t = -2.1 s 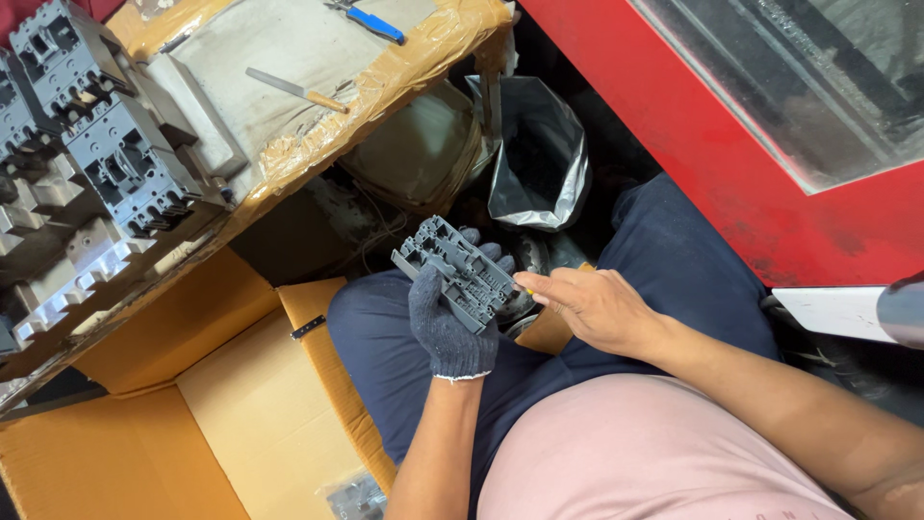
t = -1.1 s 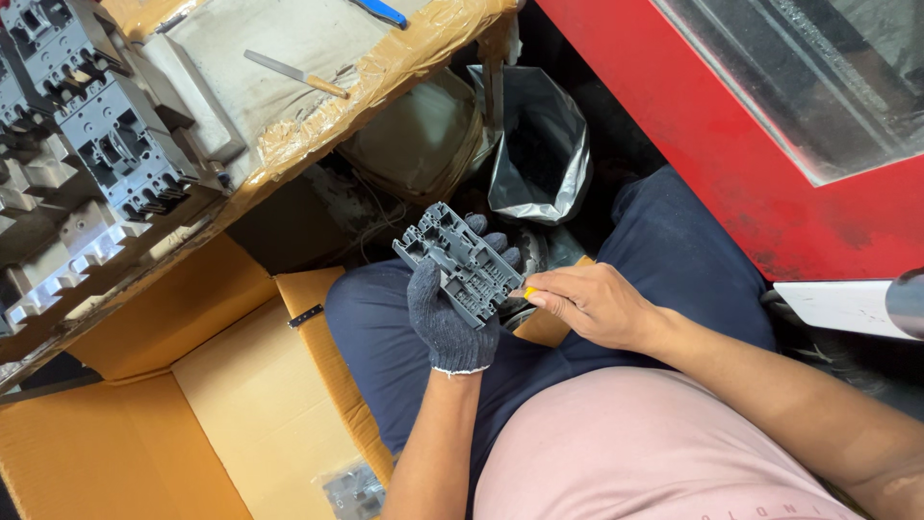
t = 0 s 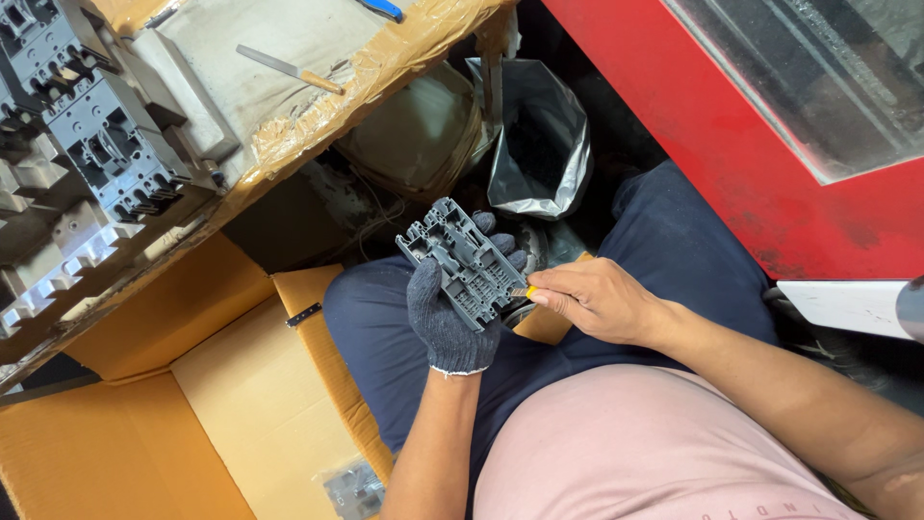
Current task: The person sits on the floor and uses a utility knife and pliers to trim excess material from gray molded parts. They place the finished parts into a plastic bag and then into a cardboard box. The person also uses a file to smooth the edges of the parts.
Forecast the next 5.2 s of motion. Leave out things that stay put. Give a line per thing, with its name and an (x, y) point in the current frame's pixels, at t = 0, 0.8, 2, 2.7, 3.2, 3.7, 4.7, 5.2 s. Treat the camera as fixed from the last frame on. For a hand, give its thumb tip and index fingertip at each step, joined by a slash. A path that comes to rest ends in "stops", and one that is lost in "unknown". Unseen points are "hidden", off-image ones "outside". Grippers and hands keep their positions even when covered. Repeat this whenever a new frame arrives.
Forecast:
gray molded plastic part: (462, 263) (457, 255) (475, 262) (485, 261) (474, 270) (481, 271) outside outside
yellow utility knife: (536, 293) (537, 304) (533, 291) (504, 282) (530, 302) (557, 289) (567, 248) (541, 252)
left hand: (426, 266)/(466, 225) (428, 252)/(460, 220) (434, 275)/(483, 223) (471, 286)/(467, 217) (428, 284)/(454, 211) (434, 274)/(453, 212) (19, 203)/outside outside
right hand: (537, 300)/(529, 280) (521, 318)/(522, 317) (546, 301)/(535, 285) (515, 301)/(533, 298) (544, 315)/(541, 304) (550, 309)/(545, 275) (553, 247)/(540, 235) (543, 262)/(532, 255)

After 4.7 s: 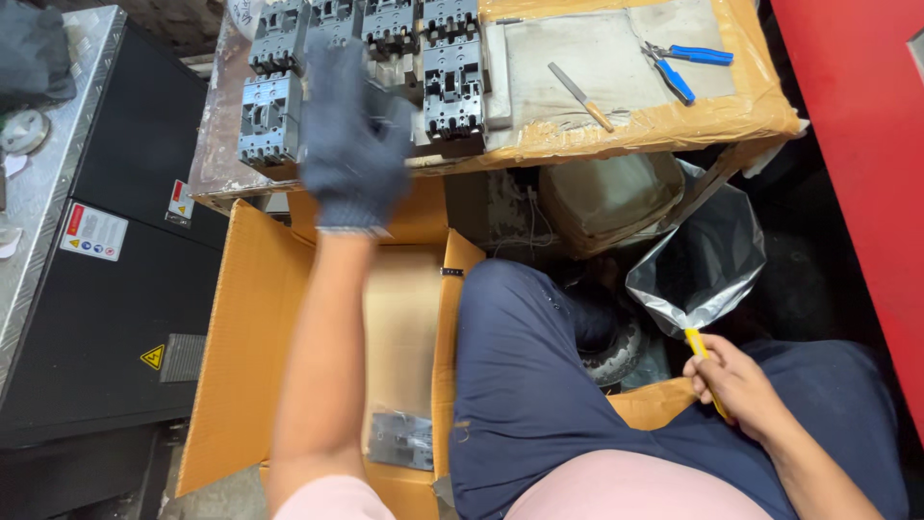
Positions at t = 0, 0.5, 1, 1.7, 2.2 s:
gray molded plastic part: (381, 113) (343, 98) (358, 114) stops
yellow utility knife: (706, 364) (670, 352) (684, 350) (690, 316) (659, 96)
left hand: (397, 100)/(357, 46) (347, 74)/(326, 59) (318, 52)/(286, 60) (354, 82)/(341, 74) (355, 88)/(341, 70)
right hand: (693, 355)/(683, 338) (670, 363)/(660, 351) (669, 363)/(665, 347) (688, 341)/(681, 329) (674, 143)/(660, 134)

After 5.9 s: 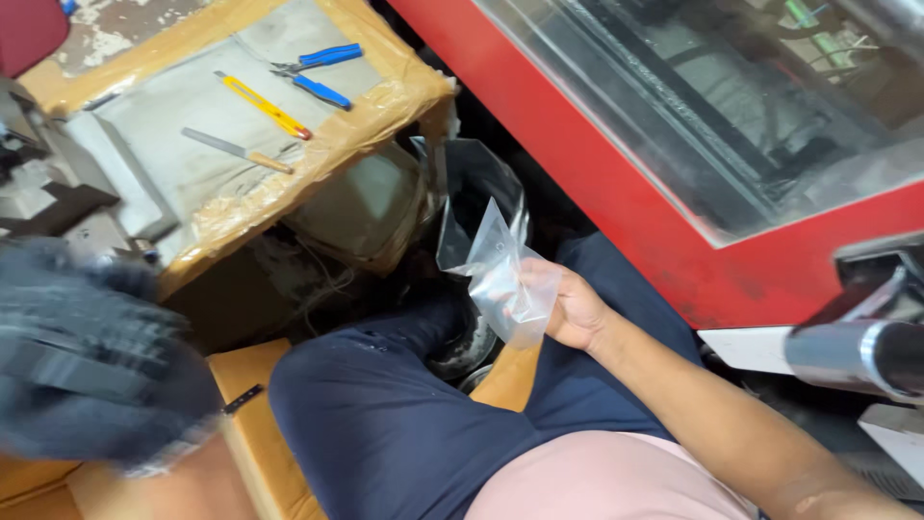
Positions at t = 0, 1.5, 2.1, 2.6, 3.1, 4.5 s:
gray molded plastic part: (72, 339) (428, 323) (445, 327) (434, 326) (499, 385) (485, 347)
clear plastic bag: (508, 280) (478, 317) (486, 324) (480, 319) (514, 275) (488, 297)
left hand: (34, 325)/(52, 225) (425, 353)/(424, 309) (438, 350)/(438, 304) (428, 345)/(435, 308) (478, 382)/(495, 335) (476, 361)/(464, 300)
right hand: (528, 272)/(505, 269) (491, 321)/(489, 329) (488, 332)/(472, 317) (481, 310)/(490, 315) (517, 261)/(516, 292) (496, 285)/(480, 298)

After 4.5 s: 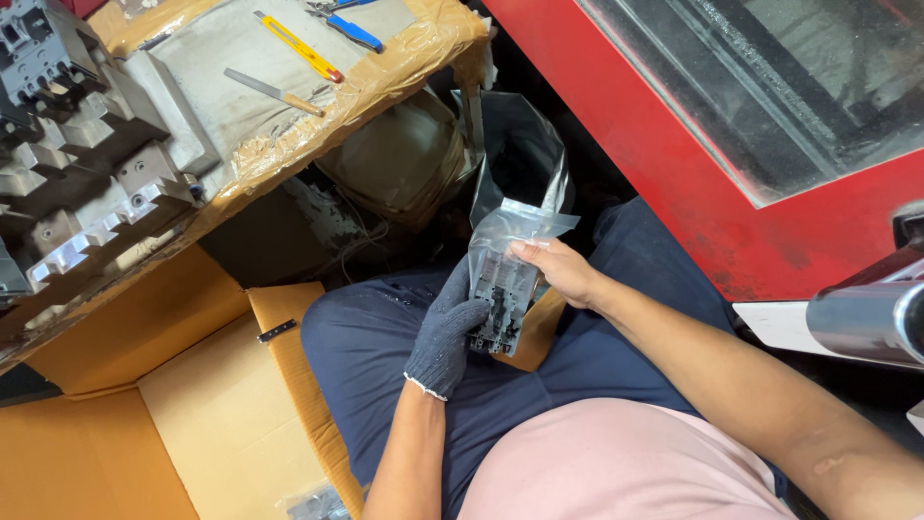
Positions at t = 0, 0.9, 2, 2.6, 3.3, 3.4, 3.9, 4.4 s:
gray molded plastic part: (502, 300) (494, 291) (508, 283) (517, 340) (482, 282) (484, 270) (240, 438) (309, 449)
clear plastic bag: (513, 254) (483, 245) (508, 276) (517, 340) (481, 280) (484, 265) (242, 434) (309, 449)
left hand: (486, 309)/(481, 252) (488, 298)/(476, 269) (524, 303)/(484, 262) (461, 294)/(472, 278) (484, 295)/(458, 254) (479, 297)/(451, 251) (248, 432)/(237, 431) (295, 427)/(301, 404)
right hand: (520, 242)/(505, 256) (505, 275)/(514, 261) (522, 270)/(533, 280) (504, 275)/(481, 301) (480, 315)/(488, 263) (485, 315)/(495, 259) (491, 300)/(470, 281) (481, 316)/(462, 290)

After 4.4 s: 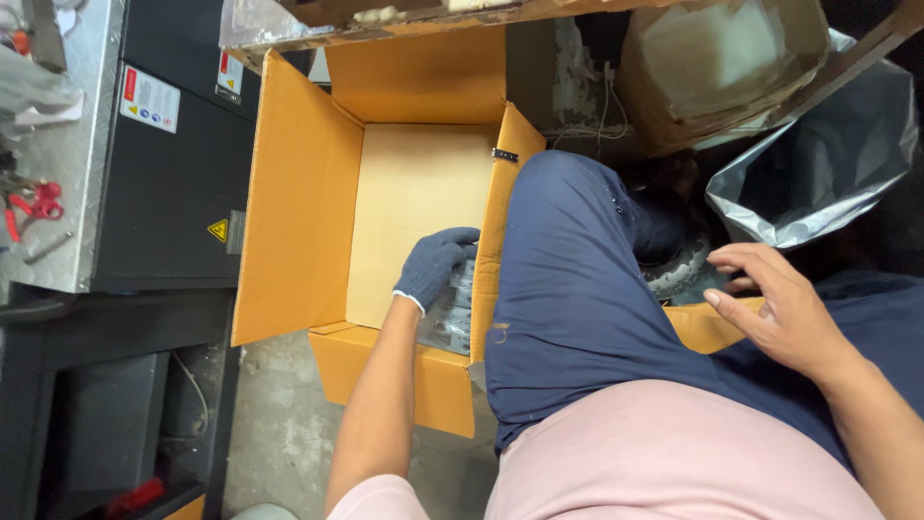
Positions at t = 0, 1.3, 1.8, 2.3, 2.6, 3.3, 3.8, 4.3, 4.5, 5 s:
left hand: (467, 253)/(477, 240) (771, 333)/(762, 331) (769, 361)/(760, 351) (780, 341)/(781, 332) (793, 339)/(801, 313) (785, 331)/(765, 326) (786, 333)/(772, 323) (784, 333)/(767, 326) (784, 334)/(766, 326) (800, 315)/(785, 308)

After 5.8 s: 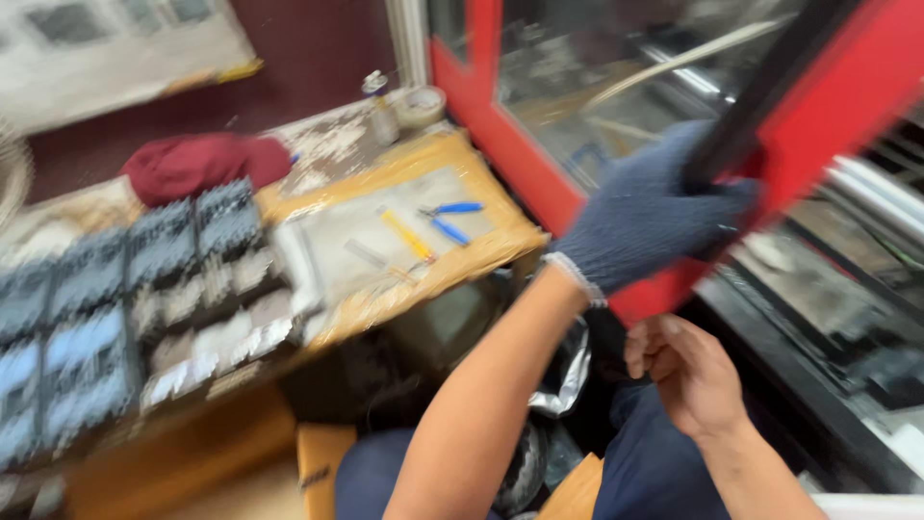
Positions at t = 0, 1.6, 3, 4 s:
red sliding machine door with window: (635, 116) outside (765, 171) (665, 219)
gray molded plastic part: hidden hidden (545, 456) (464, 427)
left hand: (754, 190)/(736, 130) (576, 106)/(567, 93) outside (489, 439)/(452, 406)

